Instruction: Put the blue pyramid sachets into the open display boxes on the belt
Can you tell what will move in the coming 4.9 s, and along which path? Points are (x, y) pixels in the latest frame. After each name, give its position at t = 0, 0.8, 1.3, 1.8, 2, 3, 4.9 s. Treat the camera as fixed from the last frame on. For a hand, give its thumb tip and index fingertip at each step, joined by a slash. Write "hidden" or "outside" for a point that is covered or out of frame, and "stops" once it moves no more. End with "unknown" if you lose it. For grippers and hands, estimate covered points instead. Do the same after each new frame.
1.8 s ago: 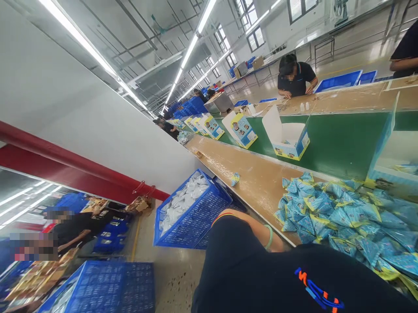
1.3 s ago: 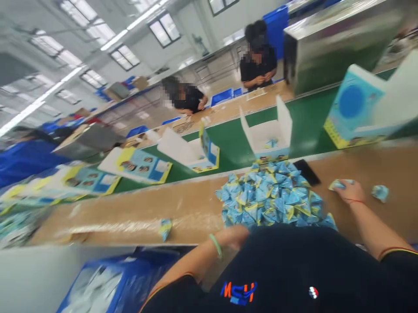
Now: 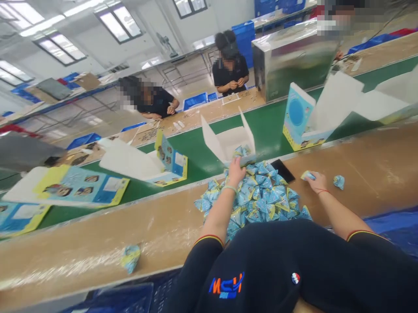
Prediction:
open blue and yellow display box: (233, 146) (225, 149) (218, 152) stops
open blue and yellow display box: (310, 122) (310, 122) (310, 122) (310, 122) (310, 122) (280, 134) (253, 142)
handful of blue pyramid sachets: (308, 176) (292, 134) (292, 134) (292, 134) (292, 134) hidden hidden
handful of blue pyramid sachets: hidden hidden hidden (269, 187) (279, 184) (309, 181) (319, 178)
right hand: (306, 176)/(307, 171) (304, 168)/(303, 166) (300, 169)/(299, 170) (264, 198)/(261, 174) (280, 179)/(270, 174) (306, 175)/(305, 176) (326, 173)/(319, 173)

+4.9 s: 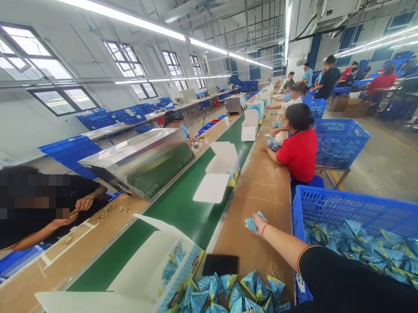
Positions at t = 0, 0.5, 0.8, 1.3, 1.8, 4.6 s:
handful of blue pyramid sachets: (254, 223) (248, 216) (245, 213) (238, 185) (219, 171) hidden
right hand: (253, 214)/(250, 220) (250, 207)/(243, 212) (245, 203)/(239, 208) (241, 175)/(236, 178) (217, 157)/(218, 158) (254, 275)/(250, 273)

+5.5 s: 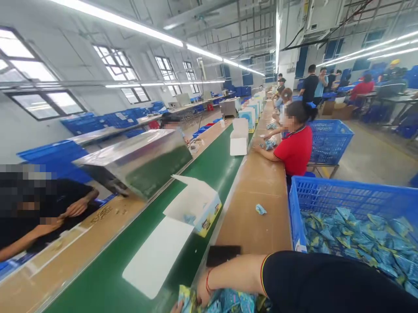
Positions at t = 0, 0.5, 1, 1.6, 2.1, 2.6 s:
handful of blue pyramid sachets: hidden (207, 297) (224, 280) (253, 268) (269, 216) (269, 216)

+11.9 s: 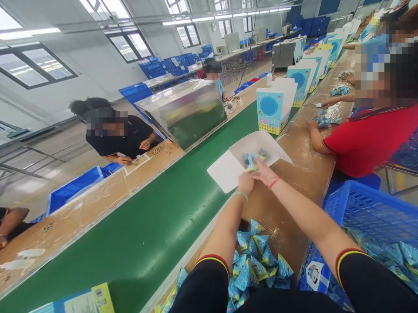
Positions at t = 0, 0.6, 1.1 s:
open blue and yellow display box: (253, 156) (224, 165) (182, 198)
right hand: (252, 159)/(252, 160) (291, 198)/(289, 196) (271, 217)/(270, 215)

